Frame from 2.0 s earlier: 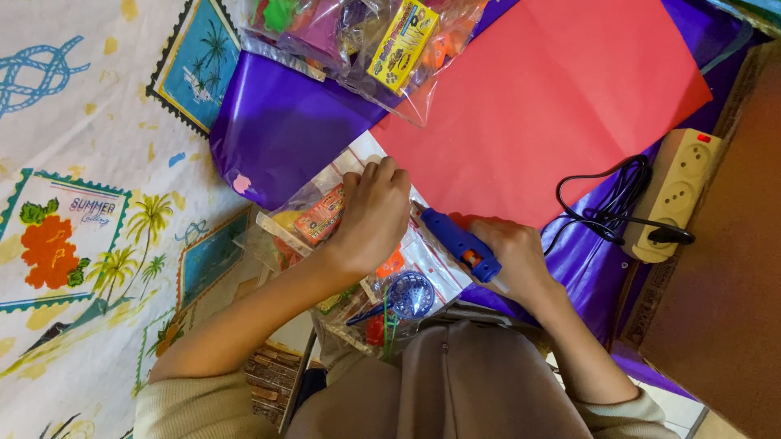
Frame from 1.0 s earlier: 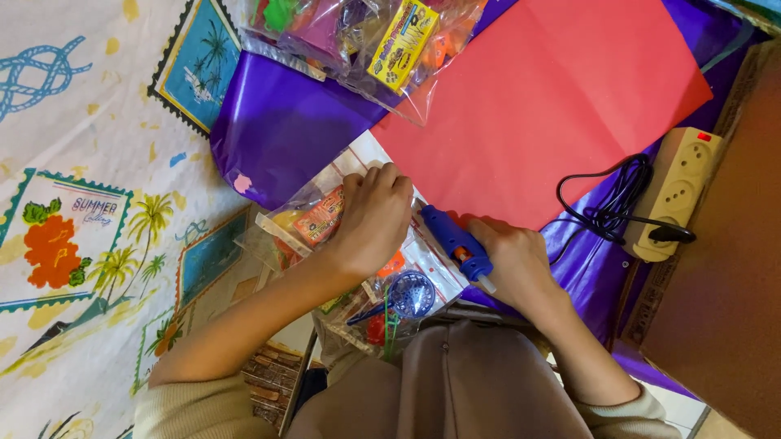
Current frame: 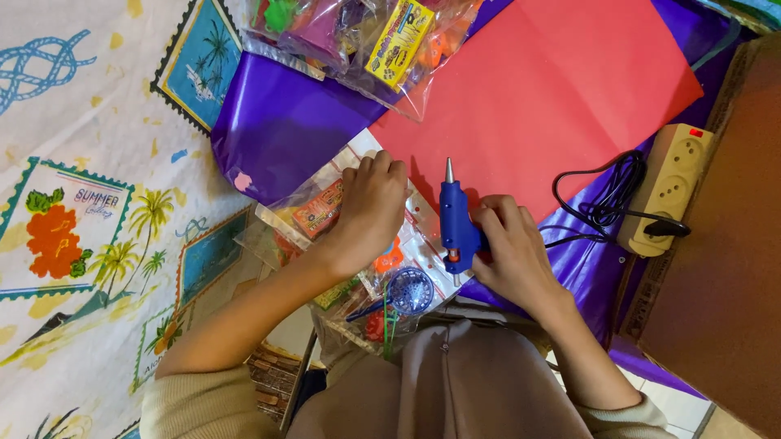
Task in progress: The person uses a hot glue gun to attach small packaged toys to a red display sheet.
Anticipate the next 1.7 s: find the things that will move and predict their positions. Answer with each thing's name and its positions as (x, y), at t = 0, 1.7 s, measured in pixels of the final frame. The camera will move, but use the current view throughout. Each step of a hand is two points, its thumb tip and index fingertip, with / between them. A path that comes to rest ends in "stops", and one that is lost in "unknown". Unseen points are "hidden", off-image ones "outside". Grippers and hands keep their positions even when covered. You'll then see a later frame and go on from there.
blue hot glue gun: (456, 222) (500, 213)
left hand: (405, 193)/(399, 182) (396, 179)/(396, 182)
right hand: (479, 249)/(473, 222) (424, 231)/(423, 216)

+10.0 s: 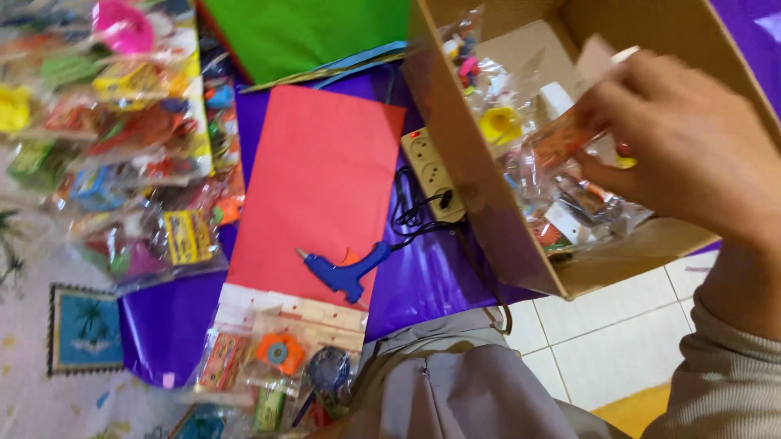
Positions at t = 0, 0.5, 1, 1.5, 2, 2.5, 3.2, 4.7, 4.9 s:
toy packet with orange box and white header: (564, 137) (409, 299) (334, 382) (386, 346) (396, 323) (403, 301) (412, 287) (408, 323) (469, 283)
right hand: (591, 159)/(590, 116) (438, 306)/(417, 285) (357, 382)/(334, 369) (371, 395)/(351, 321) (382, 356)/(391, 267) (395, 327)/(403, 255) (405, 309)/(406, 248) (399, 350)/(391, 277) (466, 316)/(506, 258)

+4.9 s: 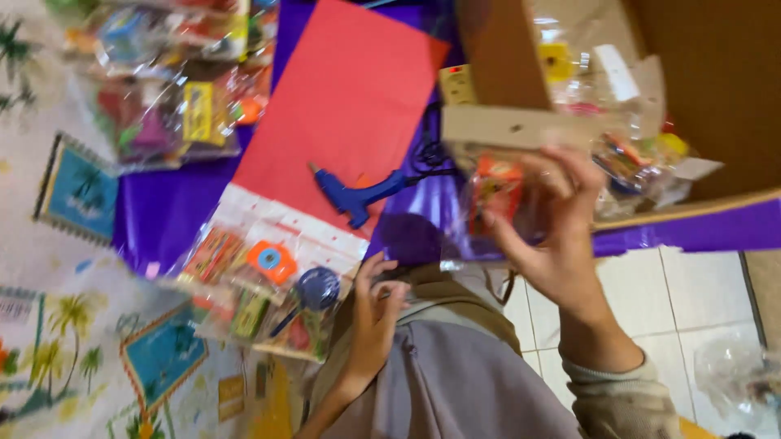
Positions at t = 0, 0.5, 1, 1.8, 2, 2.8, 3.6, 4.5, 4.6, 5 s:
toy packet with orange box and white header: (498, 191) (652, 93) (644, 139) stops
clear packet of small multicolored toys: hidden (562, 24) (562, 24) (562, 24) (562, 24) outside (370, 172) (347, 254) (317, 252) (234, 257)
clear packet with yellow funnel toy: (555, 61) (555, 61) (555, 61) (590, 116) (590, 110) (591, 82) stops
left hand: (400, 293)/(380, 255) (405, 286)/(388, 251) (509, 260)/(517, 194) (549, 249)/(566, 208) (545, 251)/(561, 216) (546, 245)/(577, 202) (401, 207)/(361, 160) (337, 244)/(328, 217) (300, 235)/(291, 214) (196, 245)/(198, 231)
right hand: (491, 217)/(551, 148) (644, 126)/(708, 59) (577, 162)/(574, 119) (577, 82)/(584, 67) (546, 108)/(547, 100) outside (522, 103)/(480, 66) (373, 250)/(365, 243) (382, 218)/(368, 203) (403, 202)/(368, 175)

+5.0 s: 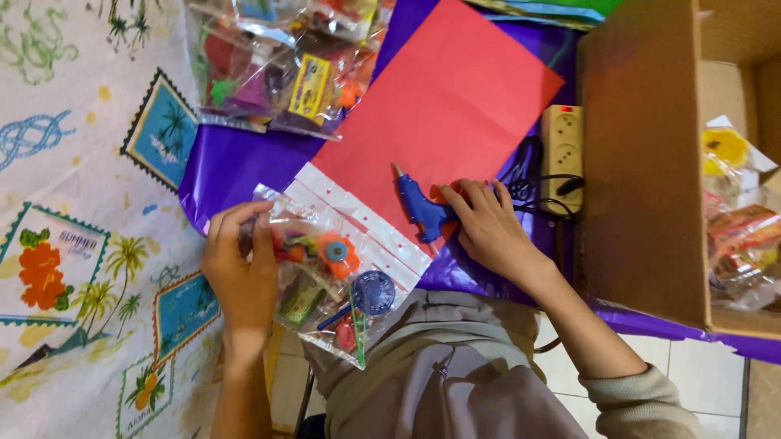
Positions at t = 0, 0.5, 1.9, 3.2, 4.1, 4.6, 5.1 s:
blue hot glue gun: (425, 210) (407, 197) (363, 167) (355, 167) (360, 170) stops
clear packet of small multicolored toys: (297, 241) (291, 225) (332, 213) (339, 217) stops
left hand: (263, 219)/(271, 207) (263, 200)/(271, 186) (320, 200)/(313, 179) (328, 206)/(318, 186) stops
right hand: (467, 227)/(443, 189) (450, 216)/(423, 187) (383, 193)/(388, 175) (371, 188)/(381, 175) (379, 188)/(386, 176) stops

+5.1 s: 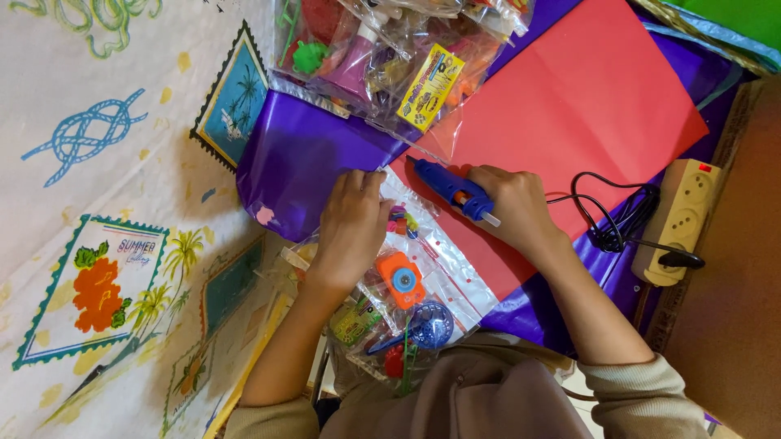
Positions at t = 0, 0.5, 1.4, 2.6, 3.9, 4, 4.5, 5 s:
blue hot glue gun: (454, 190) (454, 191) (481, 202) (494, 203) (495, 196) stops
clear packet of small multicolored toys: (400, 219) (400, 220) (399, 218) (408, 206) (408, 204) (407, 205) (407, 208) (417, 207)
left hand: (388, 203)/(384, 178) (388, 202)/(384, 177) (386, 203)/(382, 177) (401, 187)/(400, 162) (399, 180)/(407, 160) (401, 180)/(405, 162) (394, 183)/(408, 174) (418, 188)/(412, 179)
right hand: (454, 201)/(466, 184) (456, 202)/(467, 186) (495, 232)/(495, 201) (482, 226)/(493, 219) (488, 216)/(492, 210) stops

